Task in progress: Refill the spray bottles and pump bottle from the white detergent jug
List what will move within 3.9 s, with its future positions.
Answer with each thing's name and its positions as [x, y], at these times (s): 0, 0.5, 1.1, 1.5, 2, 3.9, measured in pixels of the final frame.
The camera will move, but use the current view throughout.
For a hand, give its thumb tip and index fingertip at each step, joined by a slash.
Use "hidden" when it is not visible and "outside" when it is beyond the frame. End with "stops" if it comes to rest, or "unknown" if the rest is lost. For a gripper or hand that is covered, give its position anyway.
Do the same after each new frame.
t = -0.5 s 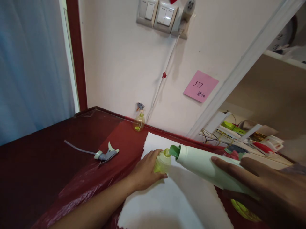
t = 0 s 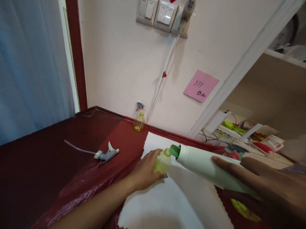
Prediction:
white detergent jug: hidden [215, 181] [224, 175] [205, 169] [206, 169] [207, 170]
ribbed yellow spray bottle: [163, 163] [163, 163] [163, 163] [165, 161] [165, 162] [169, 165]
grey trigger spray head with tube: [108, 155] [108, 155] [108, 155] [108, 155] [108, 155] [103, 146]
left hand: [165, 175]/[163, 151] [164, 175]/[163, 150] [162, 172]/[160, 150] [162, 171]/[160, 149] [161, 169]/[158, 148] [94, 151]/[101, 145]

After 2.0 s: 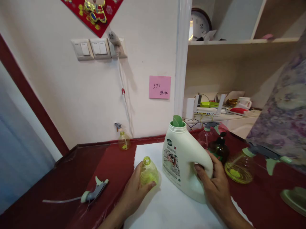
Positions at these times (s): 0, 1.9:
grey trigger spray head with tube: [97, 191] [89, 187]
left hand: [152, 181]/[145, 161] [79, 197]/[88, 186]
right hand: [196, 164]/[204, 152] [200, 167]/[212, 151]

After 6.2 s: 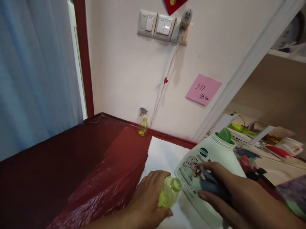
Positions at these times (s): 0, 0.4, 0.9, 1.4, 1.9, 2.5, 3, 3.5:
grey trigger spray head with tube: [209, 184] [182, 177] [178, 176] [172, 171] [170, 167] [172, 171] stops
left hand: [170, 219]/[170, 178] [171, 214]/[169, 176] [171, 213]/[169, 175] [169, 212]/[166, 174] [173, 179]/[171, 175] [176, 184]/[170, 170] [175, 180]/[175, 174] [178, 179]/[171, 173]
right hand: [201, 188]/[197, 173] [179, 184]/[182, 185] [178, 182]/[180, 183] [174, 178]/[176, 177] [171, 172]/[166, 163] [177, 171]/[173, 170] [178, 172]/[175, 172] [178, 173]/[176, 173]

